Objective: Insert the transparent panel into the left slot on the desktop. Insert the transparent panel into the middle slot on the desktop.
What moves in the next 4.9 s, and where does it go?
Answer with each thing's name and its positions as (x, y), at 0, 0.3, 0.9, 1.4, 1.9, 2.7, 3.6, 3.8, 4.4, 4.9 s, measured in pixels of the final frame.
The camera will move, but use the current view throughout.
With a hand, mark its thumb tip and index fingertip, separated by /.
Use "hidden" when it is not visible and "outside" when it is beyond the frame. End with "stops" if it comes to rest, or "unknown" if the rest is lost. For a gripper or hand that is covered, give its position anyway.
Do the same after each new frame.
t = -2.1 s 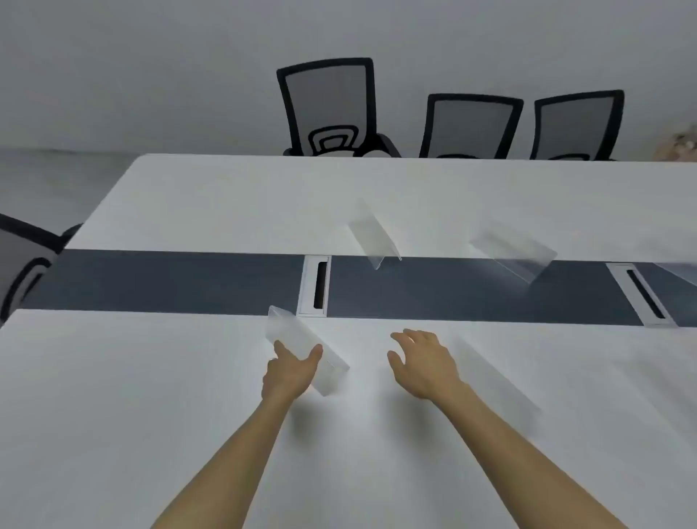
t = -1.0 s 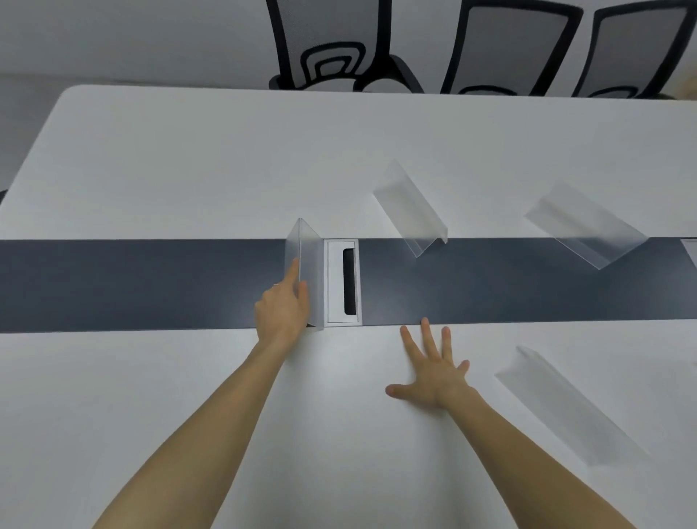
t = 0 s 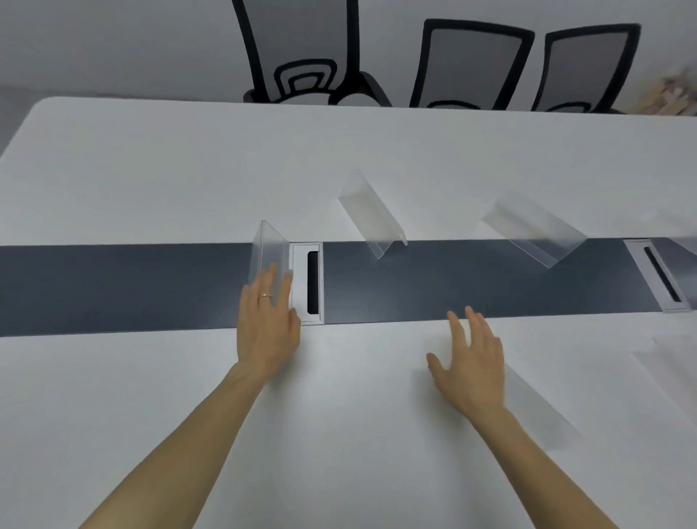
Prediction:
clear folded acrylic panel: (530, 404) (488, 376) (389, 343) (376, 342) stops
left hand: (290, 309)/(284, 273) (337, 372)/(321, 333) (329, 367)/(320, 348) (320, 368)/(307, 336) (309, 368)/(304, 338) (318, 293)/(326, 285) (330, 290)/(318, 259) (320, 281)/(318, 259) (269, 267)/(254, 225) (271, 260)/(257, 222)
right hand: (429, 355)/(453, 314) (483, 372)/(493, 353) (377, 347)/(371, 323) (360, 347)/(355, 321) (361, 345)/(355, 321) (381, 315)/(371, 284) (407, 221)/(396, 210) (406, 220)/(394, 209) (414, 224)/(394, 204) (411, 226)/(393, 202)

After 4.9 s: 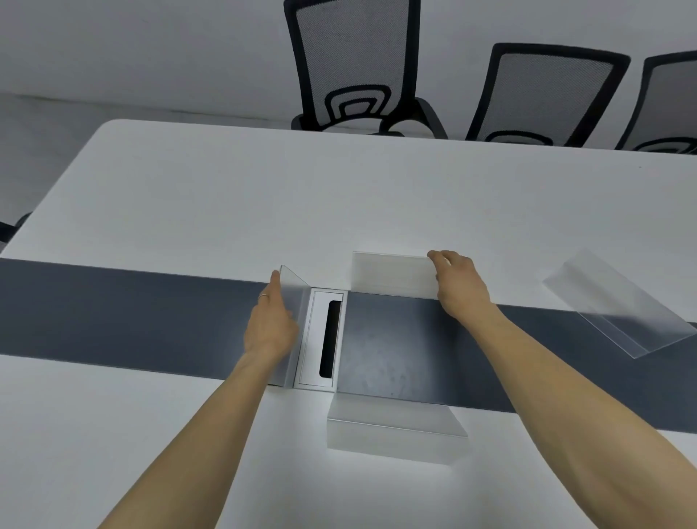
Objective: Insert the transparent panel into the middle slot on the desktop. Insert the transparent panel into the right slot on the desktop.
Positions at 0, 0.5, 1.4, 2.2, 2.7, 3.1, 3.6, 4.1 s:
clear folded acrylic panel: (399, 275) (382, 269) stops
left hand: (283, 314)/(272, 269) (372, 331)/(367, 288) (570, 401)/(551, 364) (583, 389)/(568, 343) (585, 388)/(570, 342) (584, 389)/(570, 342) (633, 443)/(628, 405) (673, 519)/(647, 452)
right hand: (452, 287)/(433, 256) (532, 353)/(543, 319) (690, 334)/(677, 308) outside/(680, 275) outside/(679, 273) outside/(693, 264) outside outside

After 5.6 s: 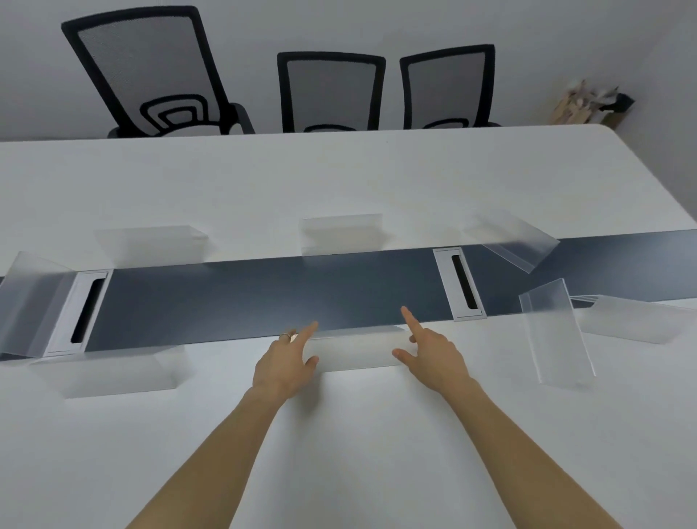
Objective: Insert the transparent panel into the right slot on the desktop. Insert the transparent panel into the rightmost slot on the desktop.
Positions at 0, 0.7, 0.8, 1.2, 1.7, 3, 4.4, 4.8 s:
clear folded acrylic panel: (359, 349) (334, 351) stops
clear folded acrylic panel: (556, 333) (556, 333) (556, 333) (556, 333) (535, 327) (558, 329) (562, 328) (569, 328)
clear folded acrylic panel: (634, 319) (656, 322) (654, 318) (639, 318) (632, 320) (614, 260) stops
left hand: (315, 352)/(314, 320) (473, 315)/(478, 280) (500, 318)/(505, 282) (545, 323)/(597, 304) (539, 313)/(540, 306) (574, 324)/(563, 300) (557, 319)/(550, 303) (564, 319)/(556, 303)
right hand: (395, 347)/(407, 305) (621, 329)/(636, 310) (628, 320)/(638, 298) (633, 317)/(628, 286) (634, 311)/(621, 294) (639, 281)/(644, 269) (635, 277)/(643, 257) (636, 277)/(641, 262)

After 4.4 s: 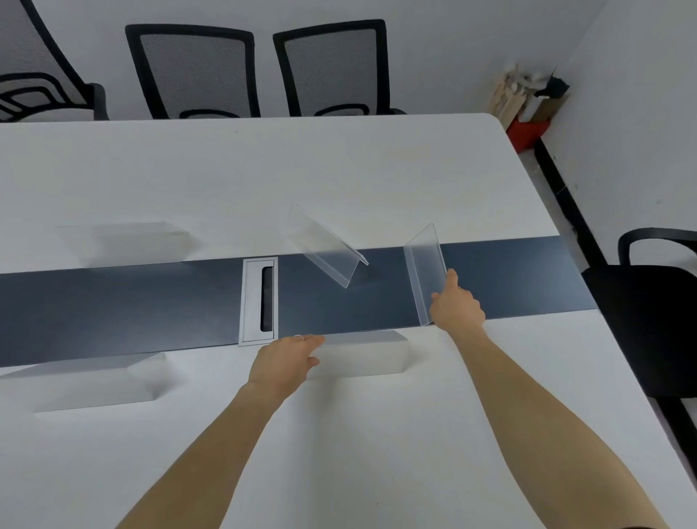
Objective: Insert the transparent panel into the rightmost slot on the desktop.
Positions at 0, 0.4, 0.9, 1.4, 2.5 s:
clear folded acrylic panel: (325, 247) (325, 247) (325, 247) (325, 247) (344, 227)
left hand: (317, 351)/(322, 330) (326, 350)/(331, 329) (328, 351)/(333, 330) (328, 349)/(333, 329) (299, 307)/(295, 269)
right hand: (437, 297)/(452, 273) (438, 297)/(449, 279) (437, 297)/(450, 279) (437, 296)/(449, 277) (379, 225)/(362, 206)

